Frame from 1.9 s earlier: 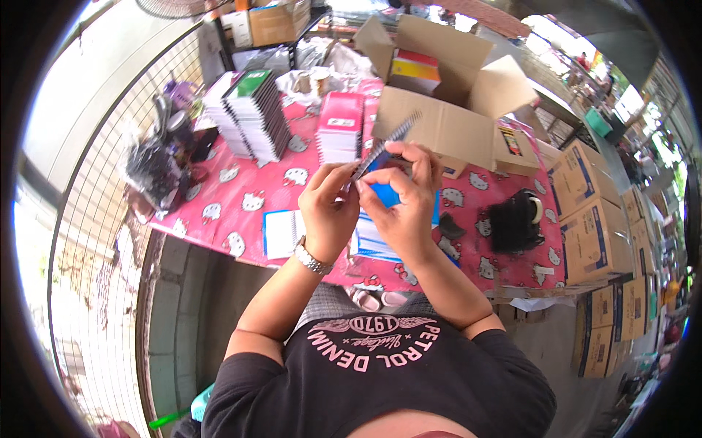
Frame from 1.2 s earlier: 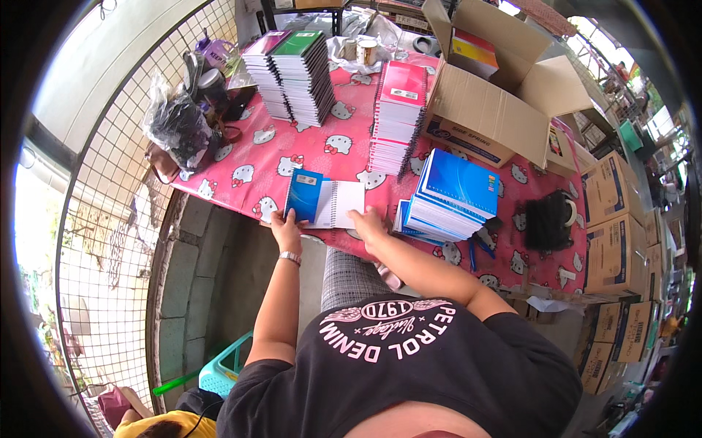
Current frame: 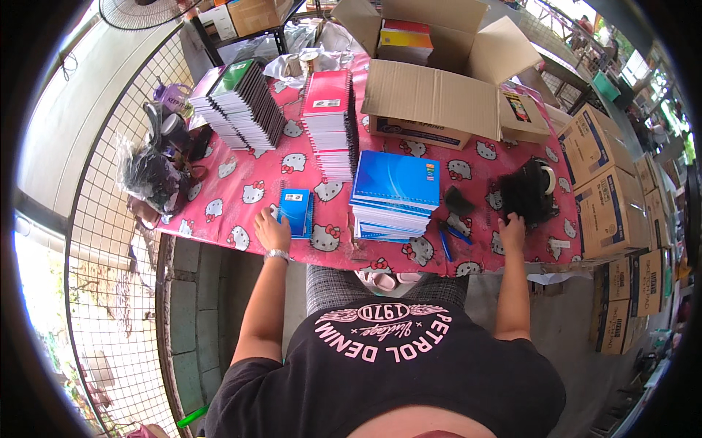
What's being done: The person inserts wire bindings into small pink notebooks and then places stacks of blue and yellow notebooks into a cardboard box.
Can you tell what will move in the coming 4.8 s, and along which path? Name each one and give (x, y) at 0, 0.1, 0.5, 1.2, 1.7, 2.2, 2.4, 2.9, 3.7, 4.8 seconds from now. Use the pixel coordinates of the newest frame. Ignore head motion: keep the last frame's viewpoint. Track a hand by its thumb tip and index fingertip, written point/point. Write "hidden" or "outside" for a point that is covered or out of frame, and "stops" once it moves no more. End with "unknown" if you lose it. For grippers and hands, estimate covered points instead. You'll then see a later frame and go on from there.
blue spiral notebook: (397, 180) (397, 180) (397, 180) (405, 178) (400, 178) (404, 177) (409, 174) (411, 177) (412, 180) (407, 182)
black wire coil: hidden hidden (500, 199) (479, 178) (445, 217) (462, 205) (446, 185) (464, 164) (458, 170) (443, 186)
left hand: (291, 220)/(276, 214) (309, 232)/(292, 228) (307, 228)/(300, 235) (397, 200)/(401, 196) (392, 193)/(410, 184) (397, 159)/(412, 146) (406, 159)/(415, 145) (414, 167)/(419, 155) (425, 169)/(426, 158) (432, 181)/(427, 173)
right hand: (497, 221)/(505, 214) (499, 221)/(509, 215) (490, 211)/(497, 210) (480, 177)/(477, 168) (430, 222)/(433, 196) (472, 181)/(453, 167) (457, 180)/(452, 155) (455, 164)/(452, 153) (457, 171)/(448, 160) (456, 206)/(461, 190)

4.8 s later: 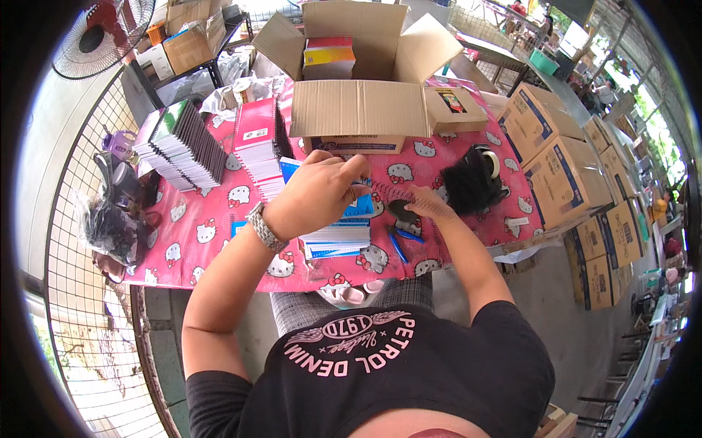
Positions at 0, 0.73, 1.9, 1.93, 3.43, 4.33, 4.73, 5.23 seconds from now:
blue spiral notebook: (342, 195) (333, 194) (320, 201) (321, 200) (303, 187) (244, 250) (245, 237) (245, 237)
blue spiral notebook: hidden hidden (297, 229) (297, 229) (297, 229) (297, 229) (323, 197) (332, 199)
dark green pad: (404, 210) (374, 162) (353, 153) (342, 154) (390, 212) stops
black wire coil: (386, 192) (343, 170) (342, 173) (342, 172) (327, 152) hidden hidden hidden
black wire coil: hidden hidden hidden hidden hidden hidden (445, 192) (376, 156)
left hand: (365, 190)/(359, 182) (350, 186)/(332, 165) (322, 180)/(319, 160) (320, 180)/(318, 160) (306, 175)/(301, 170) (243, 231)/(243, 213) (343, 225)/(348, 208) (343, 176)/(343, 165)
right hand: (407, 208)/(409, 191) (394, 169)/(368, 163) (357, 158)/(345, 156) (352, 164)/(343, 159) (308, 183)/(312, 174) (431, 208)/(439, 201) (443, 204)/(444, 196) (383, 172)/(372, 152)

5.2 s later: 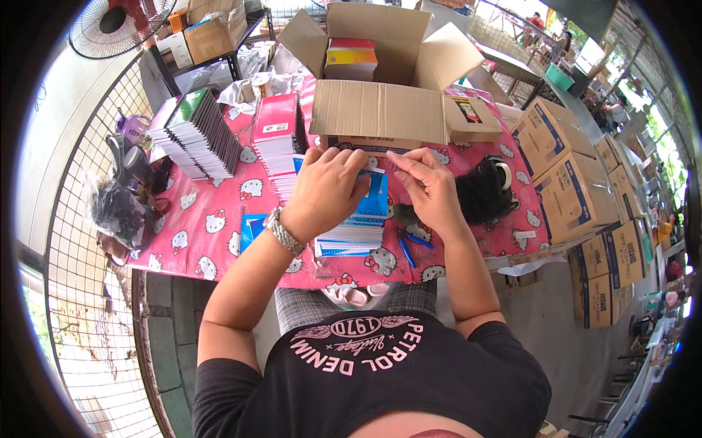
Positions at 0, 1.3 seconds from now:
black wire coil: (395, 159) (401, 189)
left hand: (361, 176)/(362, 166) (377, 191)/(380, 171)
right hand: (400, 175)/(391, 155) (397, 191)/(394, 165)

